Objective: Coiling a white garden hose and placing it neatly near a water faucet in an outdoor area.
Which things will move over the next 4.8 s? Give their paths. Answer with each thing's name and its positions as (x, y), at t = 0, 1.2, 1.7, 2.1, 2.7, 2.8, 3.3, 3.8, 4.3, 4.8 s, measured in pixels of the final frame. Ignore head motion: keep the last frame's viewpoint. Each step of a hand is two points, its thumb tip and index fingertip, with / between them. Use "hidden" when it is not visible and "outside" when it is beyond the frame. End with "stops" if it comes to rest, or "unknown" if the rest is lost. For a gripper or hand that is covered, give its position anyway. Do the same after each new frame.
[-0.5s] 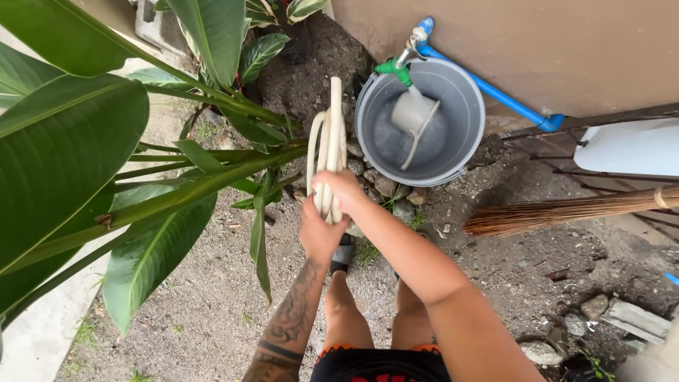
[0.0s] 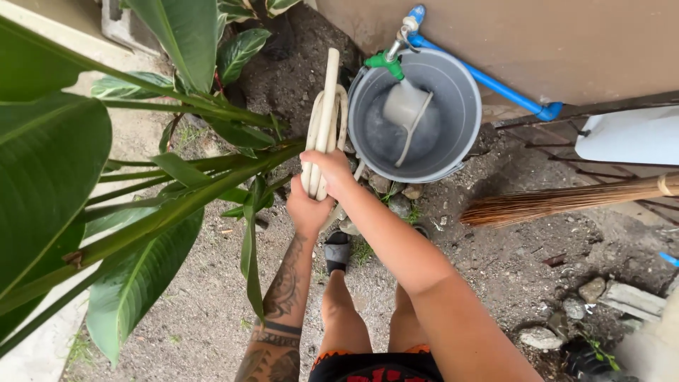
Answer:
coiled white garden hose: (325, 133) (325, 154) (332, 151) (333, 150) (374, 162) (386, 165) (267, 139) (210, 150) (228, 129) (223, 84)
gray plastic bucket with dipper: (414, 117) (414, 117) (414, 117) (425, 122) (457, 181) (464, 196) (413, 224) (346, 253) (318, 218) (300, 170)
left hand: (333, 189)/(308, 177) (331, 202)/(306, 184) (334, 202)/(309, 180) (336, 199)/(311, 176) (353, 203)/(350, 166) (362, 195)/(366, 161) (254, 164)/(267, 135) (199, 158)/(211, 128) (228, 134)/(199, 96) (213, 92)/(201, 60)
right hand: (304, 155)/(307, 152) (418, 81)/(430, 50) (403, 99)/(424, 76) (429, 168)/(432, 168) (480, 221)/(487, 217) (488, 237)/(495, 233) (451, 263)/(457, 259) (398, 278)/(400, 266) (368, 245)/(369, 235) (346, 207)/(350, 197)

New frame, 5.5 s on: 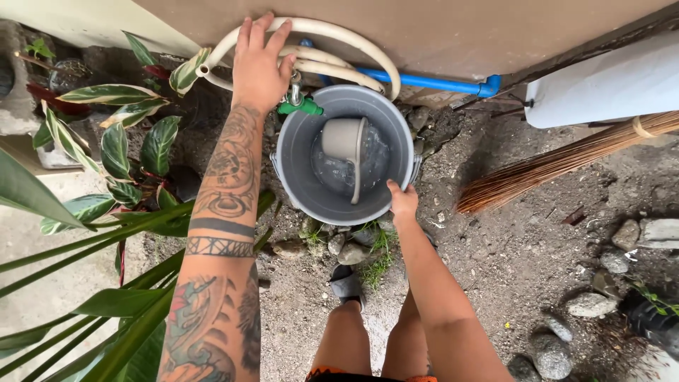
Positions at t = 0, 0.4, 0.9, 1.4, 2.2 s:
gray plastic bucket with dipper: (345, 155) (342, 147) (336, 140) (337, 147) (358, 138)
metal faucet handle: (296, 81) (296, 81) (296, 81) (296, 81) (348, 64)
left hand: (292, 58)/(289, 24) (296, 67)/(297, 25) (302, 64)/(305, 19) (294, 106)/(296, 69) (367, 71)/(345, 50)
right hand: (390, 179)/(393, 179) (391, 179)/(394, 168) (386, 174)/(394, 159) (390, 169)/(416, 161) (414, 157)/(453, 134)

